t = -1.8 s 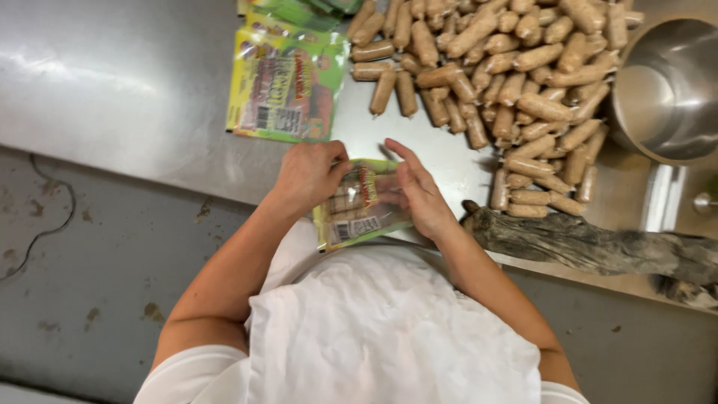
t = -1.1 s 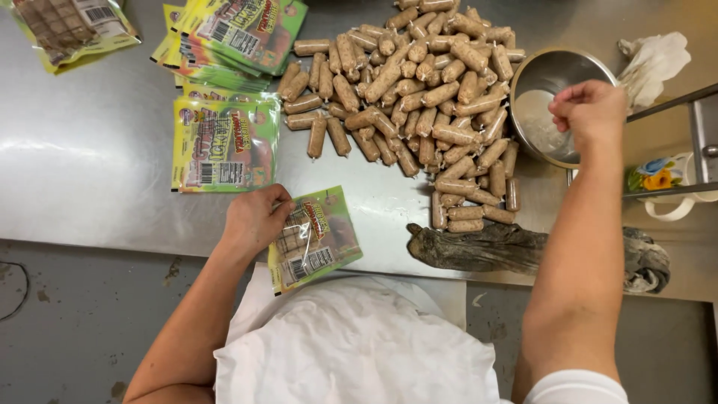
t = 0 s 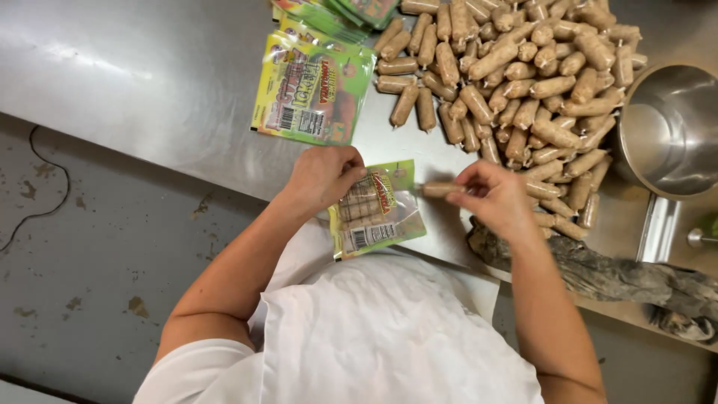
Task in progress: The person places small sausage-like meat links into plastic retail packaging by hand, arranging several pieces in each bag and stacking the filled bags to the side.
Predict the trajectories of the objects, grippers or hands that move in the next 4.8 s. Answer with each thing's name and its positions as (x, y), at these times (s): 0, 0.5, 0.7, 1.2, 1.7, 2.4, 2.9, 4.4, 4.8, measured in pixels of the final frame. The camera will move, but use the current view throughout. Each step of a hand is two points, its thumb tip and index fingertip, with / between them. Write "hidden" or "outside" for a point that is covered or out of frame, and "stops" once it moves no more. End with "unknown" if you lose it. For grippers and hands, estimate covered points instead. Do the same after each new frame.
green and yellow plastic bag: (376, 209) (370, 212) (365, 212) outside outside stops
green and yellow plastic bag: (312, 92) (312, 92) (312, 92) (312, 92) (312, 90) (364, 168) (366, 172) (380, 209) (383, 209)
sausage link: (441, 190) (391, 186) hidden hidden hidden hidden hidden hidden hidden
pair of sausage links: (415, 108) (415, 108) (415, 108) (415, 108) (413, 104) (451, 179) (445, 207) (381, 214) hidden
left hand: (361, 171)/(358, 168) (361, 168)/(357, 167) (361, 168)/(356, 165) outside (354, 144)/(337, 126) (393, 216)/(385, 209) (394, 208)/(386, 206) (393, 166)/(382, 166) (381, 169)/(375, 169)
right hand: (451, 204)/(460, 187) (407, 178)/(411, 152) (383, 194)/(386, 151) (464, 175)/(462, 166) (402, 109)/(422, 93) (466, 179)/(465, 167) (453, 212)/(460, 195) (396, 230)/(397, 221) (531, 197)/(537, 183)

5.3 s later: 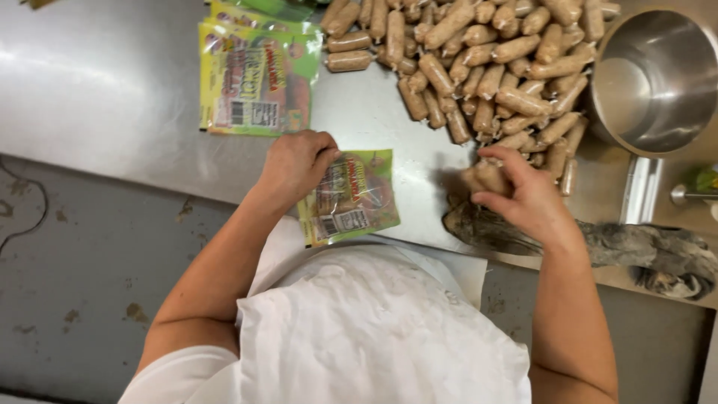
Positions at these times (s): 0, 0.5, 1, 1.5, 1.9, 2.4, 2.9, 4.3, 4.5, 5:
green and yellow plastic bag: (350, 196) (348, 199) (346, 196) (346, 197) (343, 196) (335, 199) (321, 163) outside outside hidden
green and yellow plastic bag: (258, 81) (258, 81) (258, 81) (258, 81) (258, 81) (258, 81) (258, 81) (280, 134) (320, 186) (328, 182)
pair of sausage links: (486, 177) (373, 178) (347, 179) hidden hidden hidden hidden hidden hidden hidden
sausage link: hidden hidden hidden (437, 174) (357, 162) hidden hidden hidden hidden hidden
pair of sausage links: (349, 52) (349, 52) (349, 52) (349, 52) (349, 52) (349, 52) (349, 52) (349, 67) (375, 108) (415, 198)
left hand: (336, 154)/(333, 155) (337, 158)/(329, 160) (335, 159)/(329, 158) (333, 181)/(324, 165) (324, 160)/(321, 156) (323, 159)/(321, 156) (291, 142)/(294, 137) (312, 155)/(310, 152) (355, 212)/(345, 207) (363, 208)/(351, 204)
right hand: (476, 199)/(482, 152) (404, 180)/(402, 154) (380, 176)/(372, 134) (459, 190)/(458, 165) (369, 163)/(376, 154) (347, 187)/(336, 132) (392, 173)/(397, 118) (346, 94)/(332, 71) (369, 128)/(367, 89) (416, 215)/(423, 182)

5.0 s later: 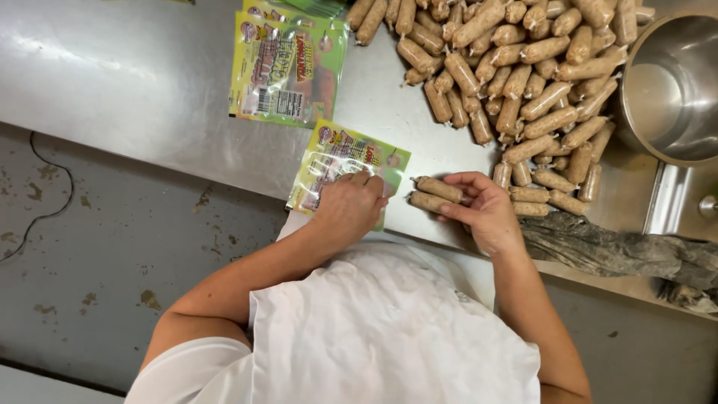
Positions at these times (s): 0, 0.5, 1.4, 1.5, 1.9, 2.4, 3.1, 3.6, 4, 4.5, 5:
green and yellow plastic bag: (350, 174) (371, 166) (392, 192) (389, 195) (389, 195) (383, 190) (382, 192) (379, 190) (376, 186) (372, 188) (359, 185)
pair of sausage links: (435, 195) (443, 198) (390, 198) (383, 200) hidden hidden hidden hidden hidden hidden hidden
pair of sausage links: hidden hidden hidden hidden (531, 201) (530, 200) (411, 182) (368, 184) hidden hidden hidden
sausage link: (501, 177) (501, 177) (501, 177) (501, 177) (501, 177) (501, 177) (501, 177) (501, 177) (493, 177) (391, 156) hidden
left hand: (383, 202)/(372, 197) (397, 208)/(393, 207) (396, 155)/(396, 140) (393, 154)/(385, 149) (393, 152)/(386, 150) (363, 154)/(357, 152) (359, 153)/(353, 157) (371, 157)/(367, 154) (359, 158)/(353, 156) (354, 152)/(350, 152) (352, 149)/(349, 146)
right hand: (436, 211)/(445, 179) (453, 208)/(467, 188) (388, 207)/(393, 184) (393, 207)/(412, 209) (395, 217)/(388, 204) (518, 217)/(524, 181) (407, 205)/(412, 161) (425, 155)/(408, 134) (492, 194)/(504, 179) (406, 149)/(412, 134) (381, 181)/(391, 122)

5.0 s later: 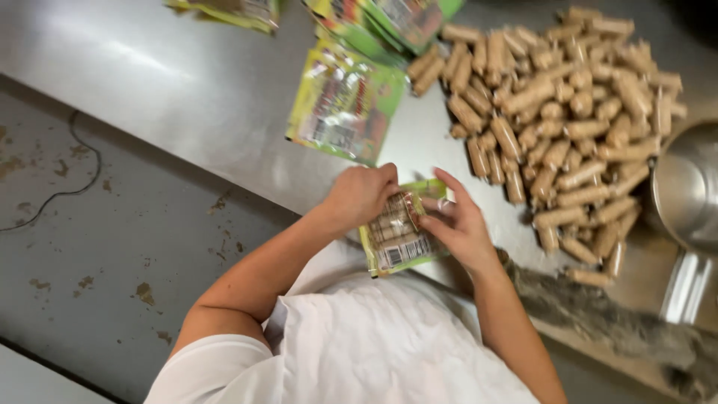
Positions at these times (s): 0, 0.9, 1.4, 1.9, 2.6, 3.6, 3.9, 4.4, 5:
green and yellow plastic bag: (404, 227) (189, 42) stops
green and yellow plastic bag: (343, 107) (340, 105) (339, 107) (388, 212) (387, 207) (400, 231) stops
pair of sausage links: hidden (480, 157) (464, 185) (468, 211) (470, 244) (397, 237) hidden hidden hidden
pair of sausage links: hidden hidden hidden hidden hidden hidden hidden (464, 153) (418, 219)
left hand: (394, 188)/(390, 185) (354, 174)/(361, 144) (352, 143)/(349, 136) (420, 262)/(408, 243) (412, 240)/(407, 239) (413, 192)/(406, 189) (386, 192)/(381, 192) (377, 189)/(373, 190) (385, 193)/(383, 193)
right hand: (418, 223)/(435, 170) (492, 168)/(492, 157) (456, 205)/(460, 193) (467, 229)/(473, 202) (476, 249)/(482, 230) (397, 253)/(408, 244) (453, 235)/(446, 221) (468, 172)/(474, 160) (428, 228)/(438, 204)

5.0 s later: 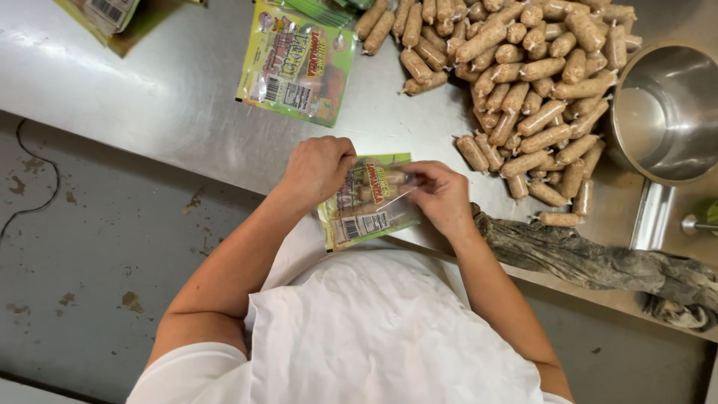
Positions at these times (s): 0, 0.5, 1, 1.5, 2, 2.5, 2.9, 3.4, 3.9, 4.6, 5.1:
green and yellow plastic bag: (368, 200) (367, 196) (364, 201) (356, 202) (285, 113) (103, 5) stops
green and yellow plastic bag: (295, 65) (295, 65) (295, 65) (295, 65) (295, 65) (292, 64) (303, 84) (347, 174) (346, 174) (353, 172) (369, 188)
sausage link: (471, 154) (468, 150) (397, 175) hidden hidden hidden hidden hidden hidden hidden hidden
pair of sausage links: hidden hidden hidden hidden hidden (419, 72) (407, 68) (450, 173) (453, 186) (397, 194) (385, 198)
left hand: (350, 160)/(348, 161) (347, 160)/(344, 162) (342, 163)/(340, 162) (342, 159)/(338, 163) (236, 91)/(237, 87) (322, 118)/(310, 106) (327, 132)/(318, 129) (387, 212)/(371, 199) (381, 200)/(372, 196) (384, 198)/(377, 197) (416, 226)/(412, 224)
right hand: (398, 190)/(405, 165) (429, 162)/(437, 146) (406, 189)/(413, 173) (376, 178)/(381, 143) (456, 148)/(463, 122) (474, 145)/(476, 137) (410, 88)/(404, 76) (430, 147)/(444, 151) (452, 198)/(460, 192) (403, 201)/(405, 180) (376, 209)/(373, 182)

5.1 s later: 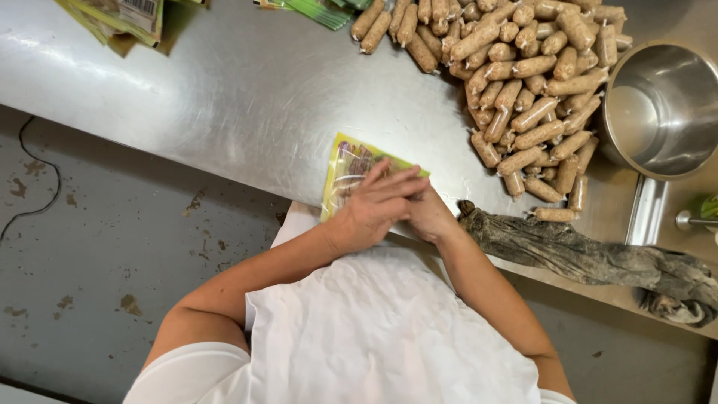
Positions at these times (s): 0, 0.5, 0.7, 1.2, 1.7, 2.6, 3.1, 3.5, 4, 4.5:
green and yellow plastic bag: (368, 180) (381, 194) (387, 193) (382, 196) (382, 202) (372, 200) (377, 187) (379, 181) (372, 180) (349, 157)
sausage link: hidden hidden (524, 161) (514, 163) (432, 152) (391, 172) hidden hidden hidden hidden
sausage link: (485, 149) (485, 149) (485, 149) (485, 149) (482, 146) (386, 187) hidden hidden hidden hidden
sausage link: hidden hidden hidden hidden hidden (511, 194) (511, 194) (487, 185) (389, 159) hidden
left hand: (415, 217)/(411, 215) (381, 146)/(375, 145) (376, 146)/(366, 146) (332, 167)/(329, 168) (351, 176)/(348, 159) (348, 163)/(346, 161) (351, 160)/(349, 159) (352, 156)/(349, 156) (350, 147)/(349, 150) (335, 133)/(332, 134)
right hand: (375, 201)/(372, 175) (377, 204)/(389, 201) (389, 215)/(384, 210) (525, 156)/(551, 145) (486, 163)/(487, 152) (391, 189)/(389, 161) (422, 170)/(418, 134) (493, 200)/(496, 183) (412, 154)/(406, 145) (400, 162)/(413, 109)

